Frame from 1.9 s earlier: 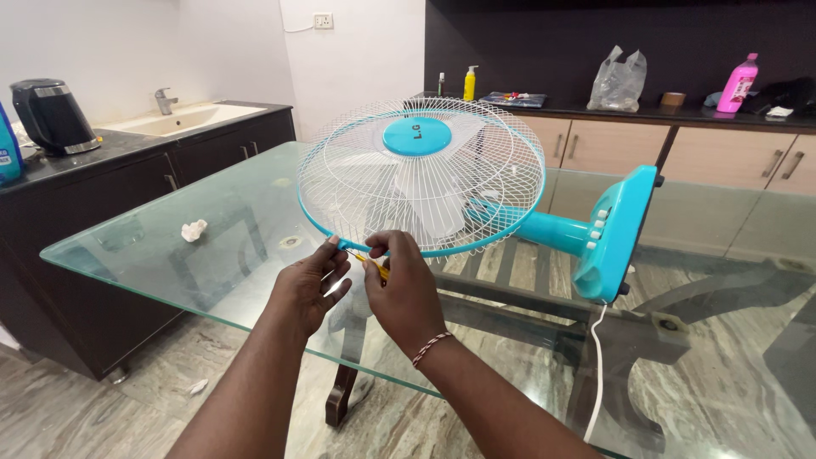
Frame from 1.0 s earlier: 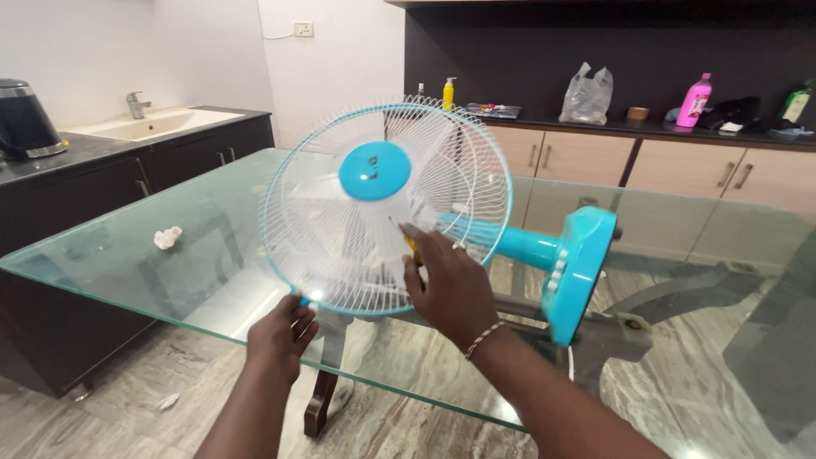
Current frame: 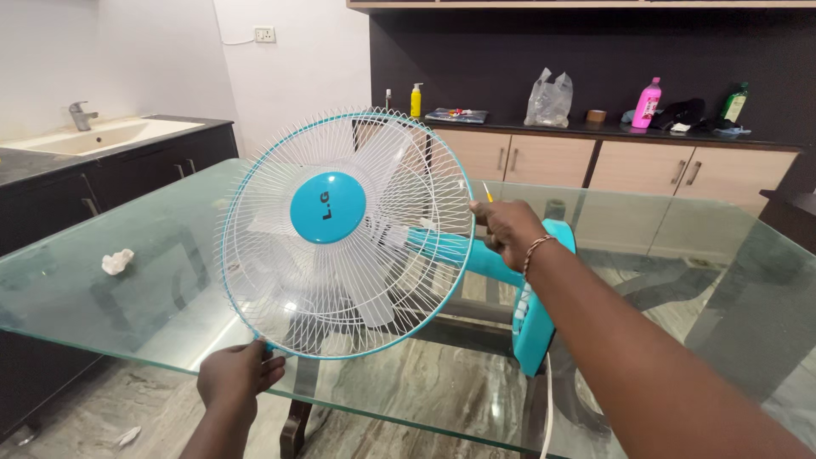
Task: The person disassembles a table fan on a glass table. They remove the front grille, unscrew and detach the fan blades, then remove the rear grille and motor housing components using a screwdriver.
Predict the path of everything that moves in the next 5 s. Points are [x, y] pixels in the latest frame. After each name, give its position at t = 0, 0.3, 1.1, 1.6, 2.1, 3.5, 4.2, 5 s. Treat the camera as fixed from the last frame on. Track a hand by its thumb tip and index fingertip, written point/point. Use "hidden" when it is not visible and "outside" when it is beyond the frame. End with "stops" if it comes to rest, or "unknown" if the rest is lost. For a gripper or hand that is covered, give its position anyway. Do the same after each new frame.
turquoise table fan: [427, 242] [426, 244] [427, 243] [427, 246] [429, 243] [436, 243] [449, 246] [430, 239]
white front grille with turquoise badge: [334, 221] [330, 222] [317, 224] [315, 226] [325, 231] [365, 239] [382, 248] [323, 215]
turquoise grille retaining ring: [348, 235] [346, 236] [328, 240] [331, 240] [338, 243] [258, 202] [177, 202] [173, 259]
yellow screwdriver: [491, 199] [489, 203] [503, 184] [474, 230] [462, 316] [489, 325] [504, 332] [491, 284]
translucent three-blade propeller: [347, 229] [345, 231] [335, 233] [335, 235] [341, 234] [358, 234] [371, 237] [365, 216]
left hand: [261, 340]/[265, 353] [247, 332]/[224, 318] [426, 304]/[400, 230] [431, 327]/[395, 238] [429, 358]/[403, 254] [208, 288]/[204, 274] [145, 255]/[142, 260] [255, 262]/[233, 230]
right hand: [473, 202]/[475, 217] [471, 212]/[478, 218] [476, 199]/[495, 207] [461, 235]/[463, 242] [472, 285]/[456, 298] [500, 288]/[496, 288] [519, 295]/[515, 292] [501, 233]/[493, 241]

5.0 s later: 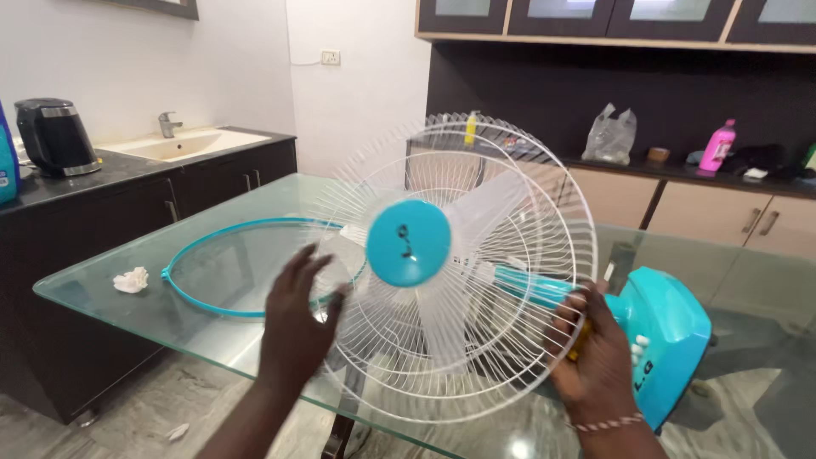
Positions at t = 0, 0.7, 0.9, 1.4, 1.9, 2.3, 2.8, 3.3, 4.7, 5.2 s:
turquoise table fan: [516, 283] [511, 336] [511, 336] [497, 286] [506, 282] [513, 285] [508, 285] [504, 275] [516, 274] [523, 279]
white front grille with turquoise badge: [411, 249] [312, 232] [279, 231] [237, 283] [283, 278] stops
yellow screwdriver: [580, 339] [354, 215] [285, 246] [365, 377] [412, 414] [417, 396] [530, 373] [579, 354] [483, 393] [493, 416]
left hand: [344, 290]/[328, 257] [309, 368]/[255, 280] [211, 359]/[173, 277] [140, 336]/[99, 320] [172, 303]/[158, 307] [235, 322]/[156, 332] [374, 348]/[319, 334] [363, 344]/[310, 314] [427, 350]/[408, 322] [419, 357]/[402, 336]
right hand: [595, 286]/[585, 293] [327, 198]/[310, 205] [254, 239]/[243, 227] [353, 377]/[355, 363] [408, 425]/[410, 399] [420, 410]/[418, 388] [524, 385]/[532, 367] [571, 364]/[580, 356] [501, 404]/[491, 385] [503, 426]/[494, 395]

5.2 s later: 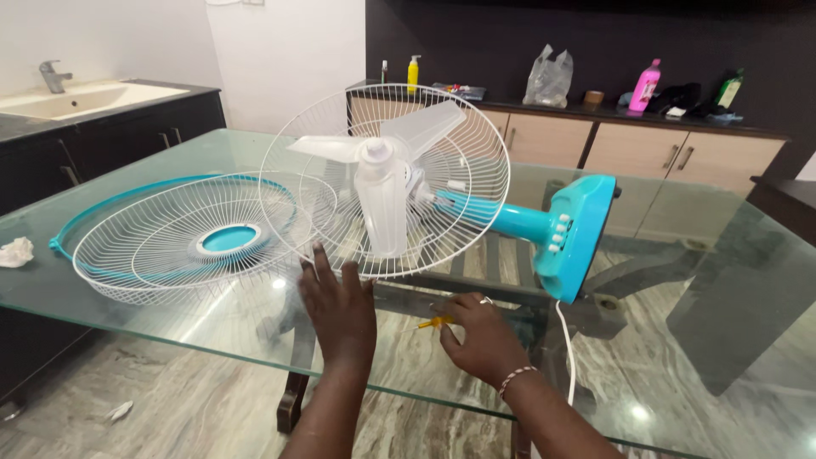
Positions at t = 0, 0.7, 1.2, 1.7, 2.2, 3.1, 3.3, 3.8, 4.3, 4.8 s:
turquoise table fan: [459, 204] [445, 205] [444, 203] [430, 203] [456, 209] [459, 209] [455, 209] [454, 211] stops
yellow screwdriver: [435, 323] [433, 310] stops
translucent three-blade propeller: [380, 158] [380, 158] [380, 158] [380, 158] [380, 158] [380, 168] [376, 169] [377, 175] stops
white blade cap nut: [375, 150] [375, 150] [375, 150] [375, 150] [375, 150] [373, 165] [371, 166] [370, 174] [369, 176] [366, 181]
left hand: [367, 282]/[349, 263] [347, 299]/[333, 279] [351, 310]/[341, 291] [346, 315]/[347, 281] [355, 225]/[348, 195] [349, 185]/[360, 164] [358, 190]/[360, 173] [364, 192]/[357, 184] [371, 184]/[350, 187] [366, 178]/[348, 197]
right hand: [445, 331]/[435, 307] [445, 311]/[441, 292] [414, 262]/[416, 234] [423, 219]/[433, 175] [409, 224]/[423, 168] [383, 180]/[398, 194] [384, 172]/[387, 195] [385, 175]/[383, 190] stops

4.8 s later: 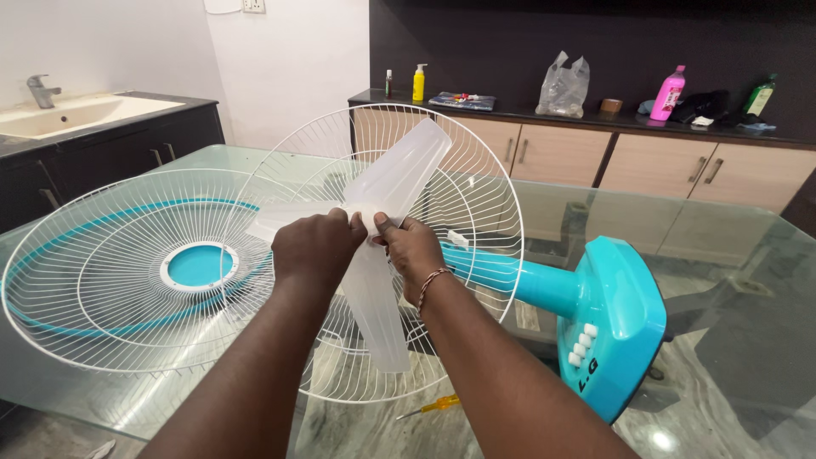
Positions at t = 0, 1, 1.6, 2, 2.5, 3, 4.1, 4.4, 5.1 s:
turquoise table fan: [464, 263] [464, 255] [467, 254] [470, 258] [480, 254] [462, 253] [449, 254] [448, 251] [459, 243]
translucent three-blade propeller: [365, 223] [361, 219] [365, 213] [369, 217] [354, 215] [368, 218] [363, 215] [362, 213] [354, 209]
white blade cap nut: [354, 226] [350, 219] [353, 215] [356, 218] [353, 217] [358, 218] [355, 216] [354, 215] [342, 211]
left hand: [356, 218]/[336, 240] [361, 230]/[337, 220] [361, 208]/[337, 247] [366, 216]/[328, 243] [360, 251]/[324, 250] [372, 252]/[343, 252] [375, 250]/[349, 270] stops
right hand: [376, 214]/[374, 231] [381, 218]/[378, 232] [382, 222]/[376, 236] [384, 226]/[378, 238] [372, 241]/[403, 253] [345, 239]/[352, 209] [360, 231]/[362, 213] [367, 224]/[346, 216] [331, 230]/[369, 208]

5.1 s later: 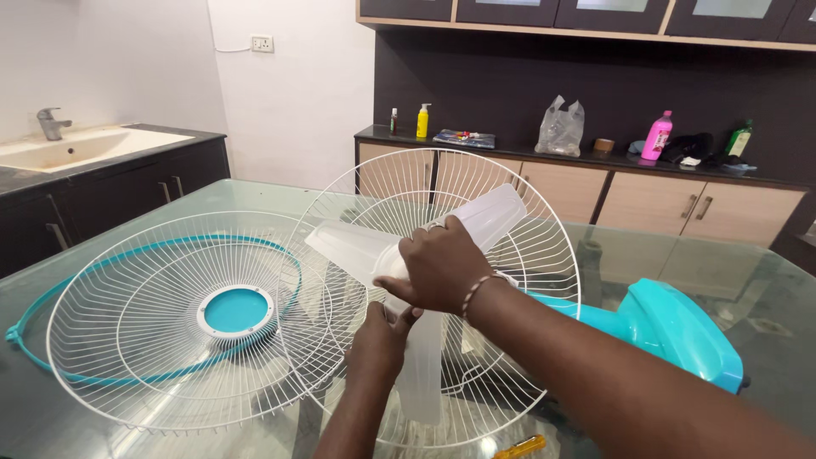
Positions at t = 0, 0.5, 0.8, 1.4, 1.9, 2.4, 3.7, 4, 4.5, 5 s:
turquoise table fan: [516, 301] [516, 306] [516, 307] [531, 311] [524, 314] [515, 315] [511, 313] [520, 316] [523, 311] [529, 316]
translucent three-blade propeller: [408, 264] [411, 266] [412, 268] [410, 275] [411, 275] [418, 282] [415, 277] stops
white blade cap nut: [399, 268] [408, 269] [408, 271] [393, 282] [417, 307] [397, 328] [258, 372] stops
left hand: [422, 307]/[394, 329] [424, 305]/[394, 327] [423, 305]/[395, 327] [423, 314]/[371, 298] [403, 310]/[378, 291] [383, 317]/[396, 322] [332, 340]/[307, 318] [431, 332]/[404, 285] [455, 322]/[402, 268] [455, 331]/[408, 272]
right hand: [388, 287]/[423, 264] [425, 292]/[414, 262] [429, 306]/[425, 272] [429, 305]/[429, 268] [435, 308]/[416, 273] [400, 328]/[395, 315] [433, 343]/[427, 334] [479, 324]/[475, 317] [508, 351]/[470, 312] [477, 359]/[433, 302]

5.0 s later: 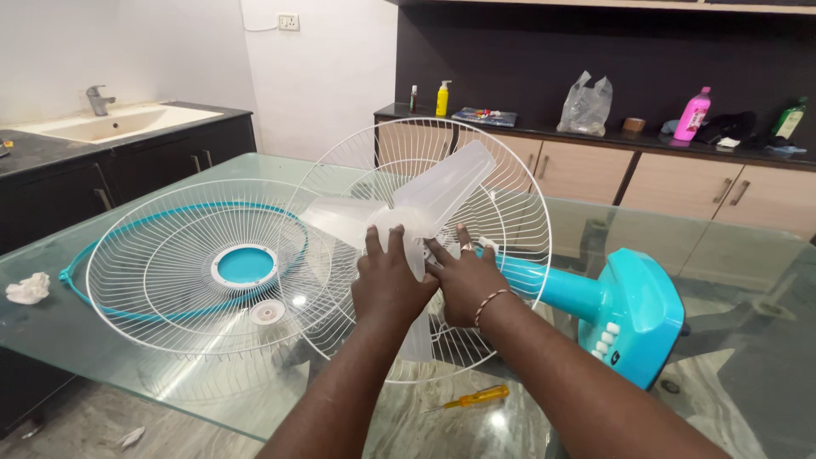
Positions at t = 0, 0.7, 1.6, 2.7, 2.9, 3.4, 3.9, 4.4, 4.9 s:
left hand: [434, 280]/[395, 228] [417, 270]/[394, 244] [417, 257]/[390, 202] [420, 267]/[394, 196] [415, 262]/[395, 201] [424, 245]/[385, 211] [413, 267]/[396, 208] [413, 252]/[349, 235] [409, 251]/[364, 246]
right hand: [455, 307]/[419, 257] [449, 310]/[418, 260] [445, 316]/[417, 267] [442, 315]/[415, 264] [440, 319]/[413, 260] [441, 318]/[418, 270] [451, 297]/[407, 264] stops

